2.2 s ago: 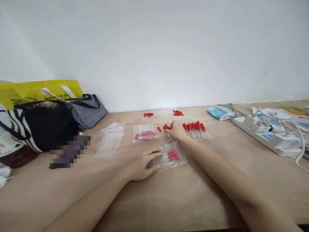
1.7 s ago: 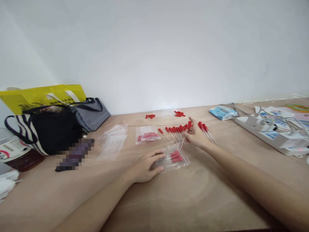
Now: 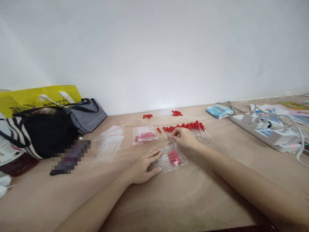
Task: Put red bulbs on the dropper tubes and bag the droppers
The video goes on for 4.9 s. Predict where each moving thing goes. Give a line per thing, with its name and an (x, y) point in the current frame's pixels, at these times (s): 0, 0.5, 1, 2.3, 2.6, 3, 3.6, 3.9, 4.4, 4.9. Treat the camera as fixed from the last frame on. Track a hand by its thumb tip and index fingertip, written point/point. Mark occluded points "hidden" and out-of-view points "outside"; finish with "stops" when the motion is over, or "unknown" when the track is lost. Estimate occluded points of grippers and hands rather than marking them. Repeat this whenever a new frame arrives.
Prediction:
clear zip bag: (170, 158) (170, 160) (171, 160) (171, 160) (172, 160) (172, 158) (176, 162) (176, 164) (151, 134) (152, 133)
red-bulb dropper: (162, 135) (164, 126) (188, 139) (170, 154) (168, 154) hidden hidden hidden hidden hidden
left hand: (161, 170)/(164, 154) (159, 170)/(163, 158) (160, 170)/(163, 154) (161, 169)/(164, 155) (161, 170)/(165, 157) (158, 168)/(163, 155) (170, 166)/(173, 153) (171, 160)/(180, 156) (150, 129)/(156, 129) (113, 160)/(110, 150)
right hand: (173, 137)/(173, 138) (164, 131)/(162, 121) (188, 136)/(192, 134) (174, 148)/(174, 152) (177, 149)/(174, 140) (178, 143)/(180, 146) (183, 150)/(187, 150) (187, 142)/(186, 151) (185, 142)/(185, 151) (182, 147)/(186, 153)

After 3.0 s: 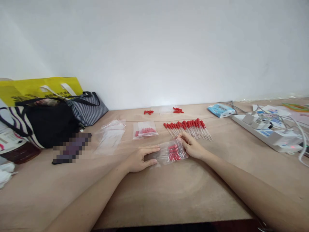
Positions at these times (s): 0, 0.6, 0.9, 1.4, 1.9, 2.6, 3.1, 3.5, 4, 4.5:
clear zip bag: (171, 152) (175, 156) (175, 158) (151, 129) stops
clear zip bag: (109, 141) (109, 141) (109, 141) (109, 141) (111, 139) (168, 158) (169, 157) (172, 153) stops
red-bulb dropper: hidden hidden hidden hidden (169, 129) (168, 129) (189, 131) (195, 136) (192, 138) (177, 147)
left hand: (157, 162)/(162, 150) (168, 161)/(172, 148) (170, 154)/(178, 151) (150, 125)/(156, 125) (113, 153)/(110, 144) (163, 164)/(165, 158) (161, 170)/(166, 153) (159, 161)/(166, 151) (162, 165)/(166, 149) (162, 164)/(165, 147)
right hand: (177, 139)/(179, 142) (182, 145)/(186, 146) (186, 138)/(185, 147) (184, 138)/(184, 147) (181, 143)/(184, 149) (169, 130)/(170, 130) (187, 134)/(189, 126) (189, 141)/(199, 128) (192, 133)/(195, 133) (183, 148)/(184, 145)

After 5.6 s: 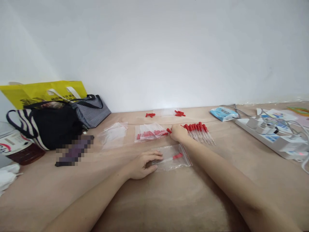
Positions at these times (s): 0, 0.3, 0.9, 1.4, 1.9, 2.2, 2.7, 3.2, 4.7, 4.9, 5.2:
red-bulb dropper: (172, 134) (175, 129) (199, 139) (184, 146) (174, 158) (172, 158) (172, 159) (172, 158) hidden hidden hidden
red-bulb dropper: hidden hidden (176, 134) (176, 134) (176, 134) (176, 134) (174, 133) (198, 140) (171, 155) stops
red-bulb dropper: hidden hidden hidden hidden hidden hidden hidden hidden (177, 132) (177, 132) (193, 135)
left hand: (157, 167)/(165, 160) (153, 163)/(164, 161) (158, 164)/(163, 158) (159, 166)/(163, 152) (160, 166)/(165, 154) (160, 166)/(165, 156) (160, 167)/(165, 157) (160, 166)/(163, 153) (160, 166)/(165, 156) stops
right hand: (172, 134)/(172, 132) (176, 132)/(176, 124) (197, 135)/(201, 128) (186, 144)/(188, 144) (180, 154)/(180, 160) (186, 140)/(186, 141) (172, 132)/(171, 128) (197, 137)/(203, 130) (176, 131)/(175, 130) (171, 133)/(172, 128) (191, 131)/(191, 122)

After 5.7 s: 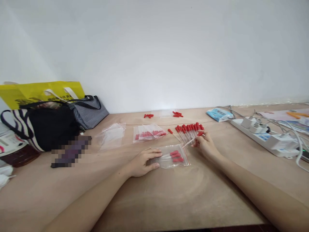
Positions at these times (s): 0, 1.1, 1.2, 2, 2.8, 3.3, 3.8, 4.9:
red-bulb dropper: (194, 139) (177, 147) (176, 147) (171, 153) (169, 153) (169, 153) hidden hidden
red-bulb dropper: (174, 135) (174, 135) (174, 135) (174, 135) (175, 128) (197, 137) (181, 143) (169, 148)
left hand: (159, 166)/(164, 156) (159, 165)/(163, 151) (159, 165)/(162, 151) (159, 165)/(163, 151) (158, 165)/(166, 157) (158, 165)/(162, 149) (158, 165)/(162, 148) (158, 165)/(166, 158)
right hand: (195, 137)/(199, 132) (182, 141)/(181, 144) (182, 140)/(183, 144) (176, 149)/(179, 150) (176, 127)/(174, 125) (199, 134)/(200, 132) (185, 141)/(189, 139) (180, 148)/(180, 145)

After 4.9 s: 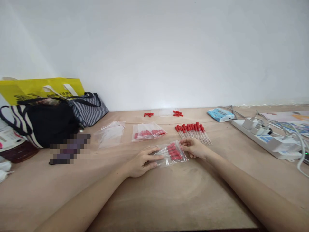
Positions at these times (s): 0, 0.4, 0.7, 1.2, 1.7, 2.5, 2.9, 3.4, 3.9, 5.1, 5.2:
clear zip bag: (171, 153) (172, 154) (174, 152) (173, 127) (161, 130) stops
clear zip bag: hidden hidden (111, 135) (111, 135) (111, 135) (117, 125) (165, 162) (165, 157) (166, 157) (171, 154) (171, 154)
zip bag of droppers: (141, 133) (141, 133) (141, 133) (138, 129) stops
red-bulb dropper: hidden hidden hidden hidden hidden (180, 134) (180, 134) (179, 133) (180, 132) (177, 150) (176, 151)
left hand: (157, 164)/(165, 158) (158, 165)/(166, 159) (155, 147)/(158, 140) (150, 135)/(154, 135) (137, 134)/(140, 131) (115, 126)/(116, 123) (157, 154)/(164, 149) (162, 167)/(165, 154) (163, 172)/(167, 158) (159, 166)/(163, 148) (159, 166)/(163, 148)
right hand: (179, 148)/(179, 145) (177, 143)/(181, 150) (180, 145)/(180, 148) (181, 125)/(182, 125) (163, 142)/(164, 142) (175, 148)/(176, 149) (189, 138)/(187, 138) (180, 131)/(182, 130) (179, 130)/(182, 132) (181, 152)/(183, 148) (180, 153)/(182, 150)

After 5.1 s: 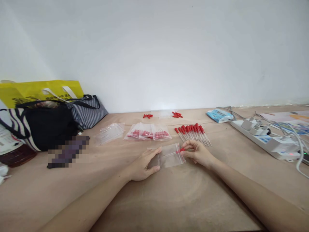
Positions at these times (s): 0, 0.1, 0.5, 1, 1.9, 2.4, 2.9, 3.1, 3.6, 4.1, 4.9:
red-bulb dropper: (177, 152) (176, 153) (168, 159) (170, 162) (172, 160) (172, 159) (171, 157) (172, 158) stops
red-bulb dropper: (180, 135) (180, 135) (180, 135) (180, 135) (193, 144) (196, 141) (182, 146) (178, 149) (170, 155) stops
red-bulb dropper: hidden hidden hidden hidden hidden (183, 134) (183, 134) (183, 134) (183, 134) (183, 134) (194, 139)
left hand: (159, 168)/(163, 150) (159, 168)/(163, 150) (161, 169)/(165, 151) (156, 168)/(162, 159) (155, 168)/(163, 159) (156, 168)/(163, 158) (156, 168)/(161, 152) (156, 168)/(162, 152) (156, 166)/(163, 155) (156, 164)/(158, 158) (156, 164)/(160, 154)
right hand: (181, 154)/(183, 150) (179, 155)/(182, 152) (176, 159)/(178, 158) (183, 145)/(186, 147) (190, 139)/(188, 124) (197, 136)/(198, 130) (189, 142)/(191, 141) (184, 146)/(187, 146) (184, 148)/(181, 151) (182, 133)/(183, 134) (192, 139)/(198, 127)

